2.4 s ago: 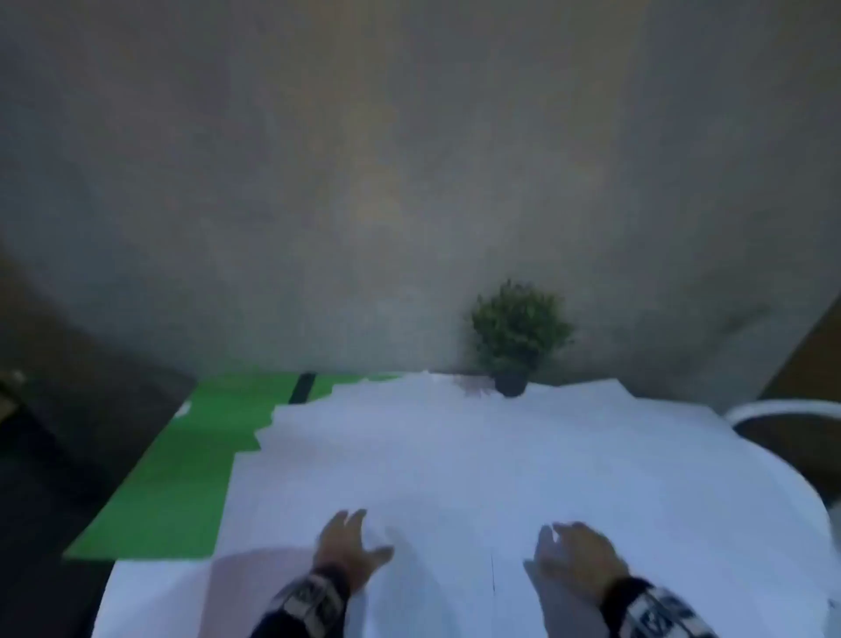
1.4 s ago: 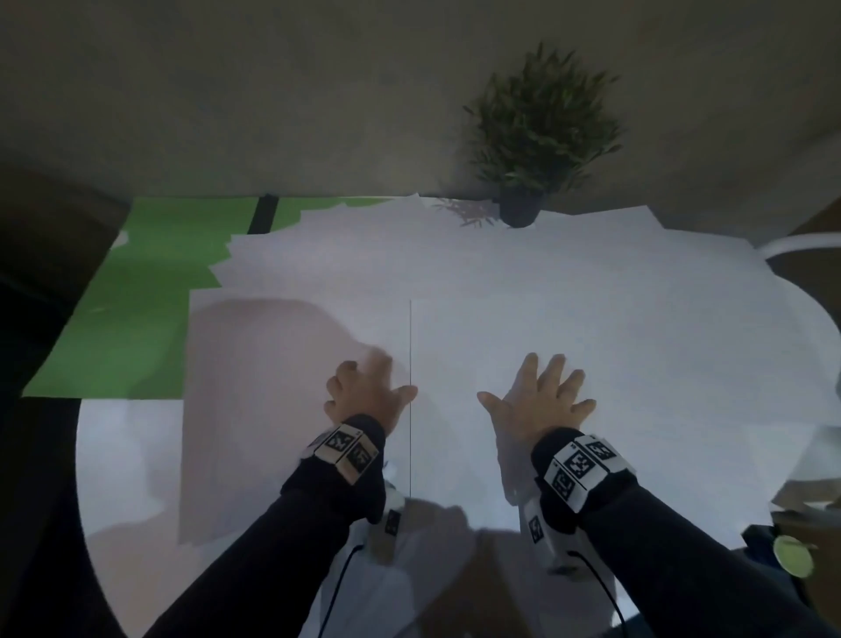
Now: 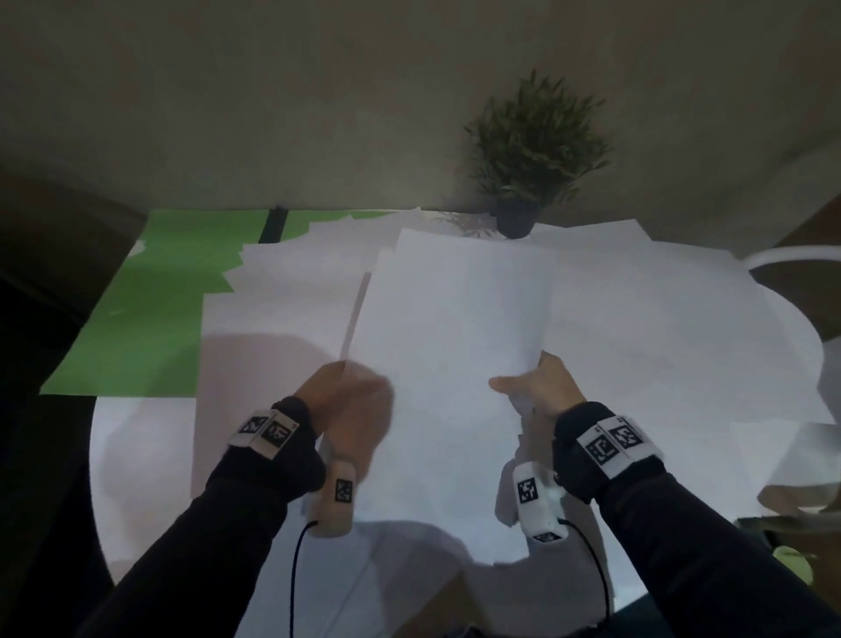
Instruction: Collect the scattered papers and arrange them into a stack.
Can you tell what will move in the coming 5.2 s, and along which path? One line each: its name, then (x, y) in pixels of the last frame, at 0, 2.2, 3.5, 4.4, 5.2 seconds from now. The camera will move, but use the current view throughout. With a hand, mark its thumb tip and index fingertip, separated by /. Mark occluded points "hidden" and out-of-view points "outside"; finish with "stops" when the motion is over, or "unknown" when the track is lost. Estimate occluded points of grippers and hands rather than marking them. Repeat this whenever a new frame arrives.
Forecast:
stack of white papers: (440, 381) (433, 384) (413, 387) (379, 386) (378, 393)
white paper sheet: hidden hidden hidden (506, 361) (505, 247)
left hand: (396, 382)/(378, 386) (347, 412)/(353, 401) (362, 401)/(359, 401) (310, 402)/(313, 401) (324, 410)/(321, 398)
right hand: (493, 384)/(501, 363) (545, 340)/(540, 357) (501, 393)/(494, 385) (482, 391)/(513, 384) (535, 294)/(534, 293)

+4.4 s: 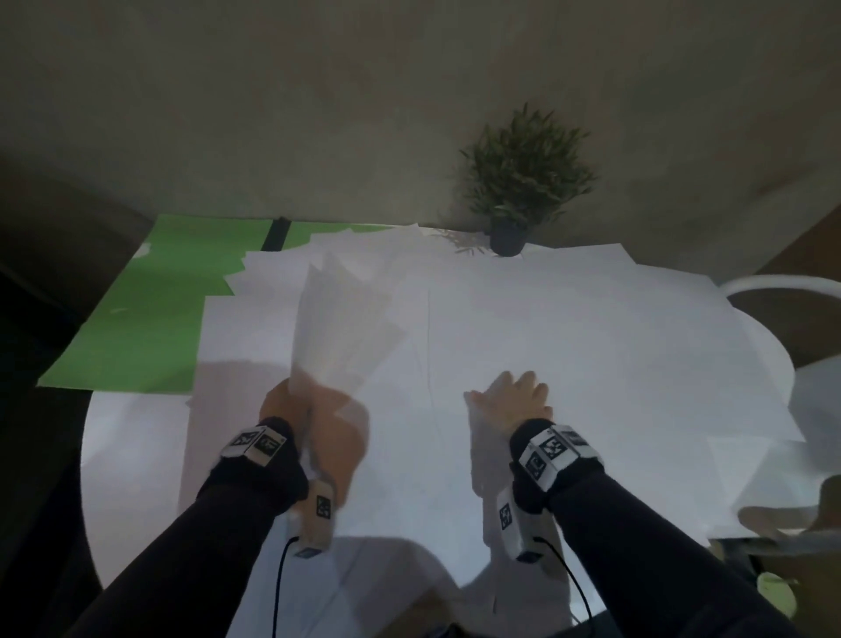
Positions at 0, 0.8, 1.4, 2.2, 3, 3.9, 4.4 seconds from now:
stack of white papers: (371, 388) (370, 395) (363, 392) (355, 398) (375, 431) (390, 397) (390, 398)
white paper sheet: (493, 368) (493, 260) (379, 385) hidden hidden hidden hidden
white paper sheet: hidden hidden hidden (453, 371) (421, 293) hidden hidden
bunch of white sheets: hidden hidden hidden hidden hidden (519, 359) (502, 338)
left hand: (303, 400)/(306, 401) (316, 409)/(314, 398) (330, 379)/(336, 395) (301, 420)/(298, 403) (335, 395)/(337, 397) (348, 410)/(335, 396) (349, 412)/(336, 396)
right hand: (469, 396)/(499, 391) (519, 304)/(519, 303) (431, 424)/(429, 413) (438, 404)/(437, 383) (489, 329)/(488, 317) (504, 398)/(536, 375) (512, 355)/(524, 364)

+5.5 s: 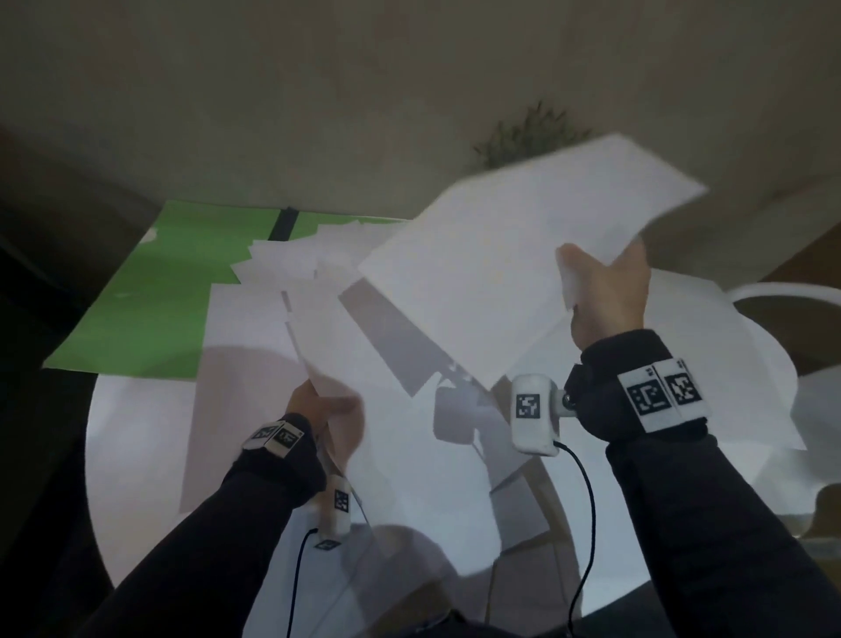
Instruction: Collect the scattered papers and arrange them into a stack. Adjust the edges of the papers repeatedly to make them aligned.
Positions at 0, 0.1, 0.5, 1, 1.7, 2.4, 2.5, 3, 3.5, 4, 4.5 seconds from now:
stack of white papers: (390, 401) (391, 402) (388, 408) (411, 392) (411, 346) (430, 127) (428, 129) (424, 220) (428, 243) (426, 228) (430, 236)
bunch of white sheets: (506, 250) (494, 218) (468, 177) (444, 378) hidden hidden hidden hidden hidden hidden hidden
left hand: (357, 405)/(345, 387) (358, 404)/(344, 387) (361, 402)/(343, 390) (326, 356)/(343, 392) (362, 309)/(359, 272) (361, 180)/(346, 158) (365, 189)/(341, 170) (367, 245)/(335, 223) (369, 246)/(350, 230) (363, 229)/(353, 221) (380, 288)/(371, 275)
right hand: (560, 252)/(585, 229) (539, 221)/(554, 193) (550, 192)/(522, 192) (501, 357)/(503, 336) (473, 293)/(477, 277) (504, 190)/(506, 167) (500, 199)/(504, 194) (482, 237)/(506, 217) (468, 242)/(495, 214) (471, 251)/(485, 234) (463, 292)/(477, 275)

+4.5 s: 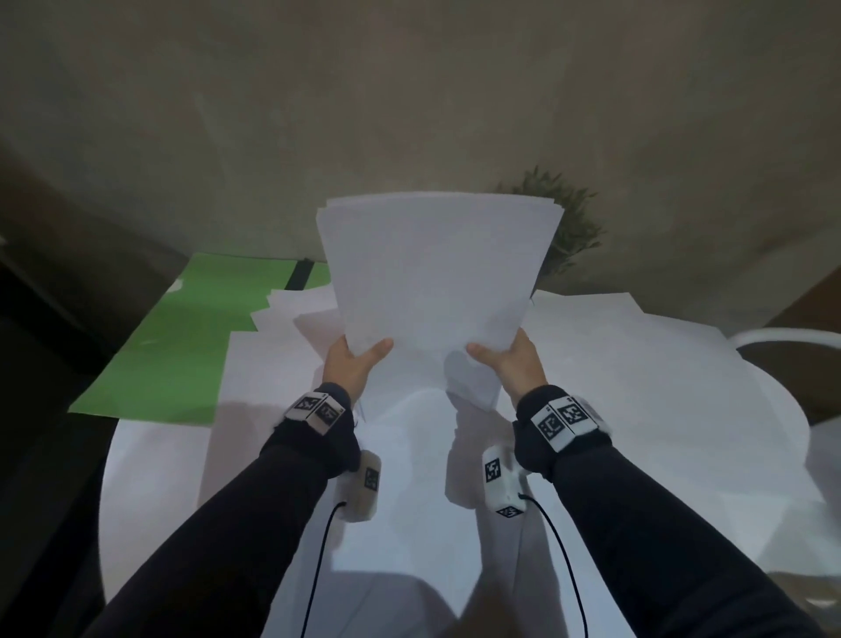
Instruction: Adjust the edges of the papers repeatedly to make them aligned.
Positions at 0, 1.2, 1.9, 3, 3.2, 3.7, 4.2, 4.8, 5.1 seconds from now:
stack of white papers: (436, 289) (368, 414) (379, 417) (376, 428) (378, 431) (413, 446) (403, 435) (423, 390) (430, 293)
few white paper sheets: hidden (500, 415) (484, 401) (460, 450) (454, 437) (474, 363) (496, 416) hidden hidden
left hand: (390, 338)/(381, 325) (310, 421)/(303, 425) (326, 429)/(317, 427) (368, 411)/(368, 418) (386, 400)/(383, 421) (381, 463)/(381, 446) (368, 433)/(369, 420) (377, 410)/(373, 381) (379, 305)/(375, 285)
right hand: (468, 341)/(482, 325) (514, 432)/(523, 433) (531, 384)/(531, 385) (515, 377)/(521, 368) (499, 393)/(507, 381) (513, 298)/(521, 298) (496, 395)/(498, 401) (479, 396)/(519, 373) (491, 321)/(495, 308)

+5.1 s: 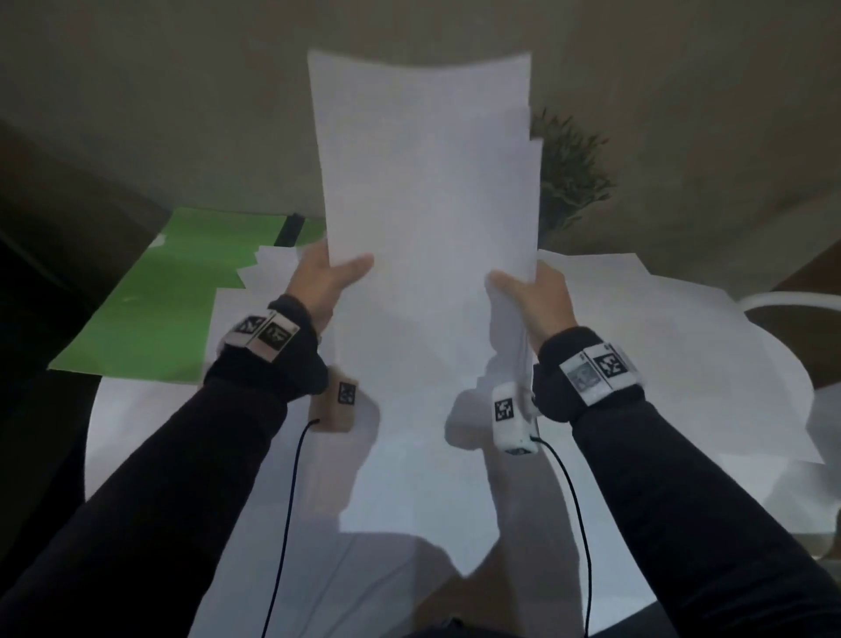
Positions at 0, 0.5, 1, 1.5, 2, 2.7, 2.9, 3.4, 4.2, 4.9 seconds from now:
stack of white papers: (427, 243) (431, 242) (436, 262) (366, 375) (366, 369) (355, 358) (362, 370) (385, 375) (397, 391) (414, 397)
pair of white sheets: hidden hidden hidden (458, 348) (440, 329) (451, 261) (490, 169) (413, 322) hidden hidden
left hand: (371, 255)/(367, 234) (390, 283)/(376, 262) (382, 303)/(372, 296) (313, 378)/(297, 379) (320, 384)/(308, 383) (310, 373)/(294, 372) (326, 379)/(312, 374) (354, 357)/(337, 385) (351, 411)/(353, 392) (374, 385)/(367, 392)
right hand: (492, 274)/(496, 261) (475, 288)/(490, 274) (462, 296)/(492, 280) (474, 368)/(480, 363) (454, 364)/(470, 367) (520, 266)/(506, 225) (529, 219)/(537, 168) (463, 384)/(465, 366) (558, 378)/(610, 363) (567, 360)/(582, 362)

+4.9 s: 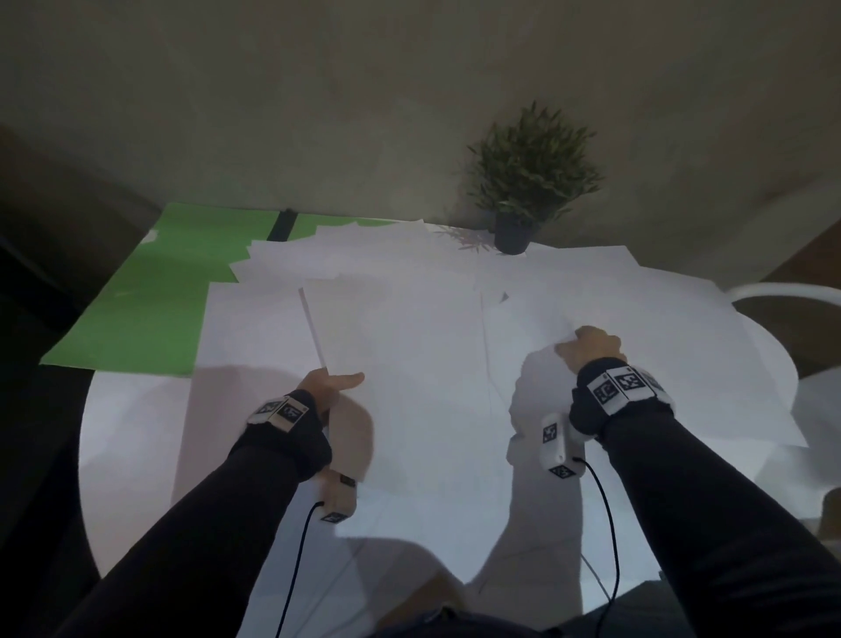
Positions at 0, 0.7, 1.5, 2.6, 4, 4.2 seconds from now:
stack of white papers: (407, 388) (403, 388) (403, 388) (405, 392) (416, 232) (423, 227)
loose bunch of white sheets: (545, 362) (542, 356) (559, 156) (447, 357) hidden hidden
left hand: (368, 376)/(361, 383) (359, 390)/(360, 382) (356, 385)/(358, 384) (356, 362)/(352, 392) (365, 249)/(338, 228) (376, 240)/(329, 211)
right hand: (558, 349)/(573, 352) (570, 300)/(573, 292) (708, 66)/(716, 51) (484, 345)/(487, 336) (481, 244)/(493, 230) (479, 217)/(513, 194)

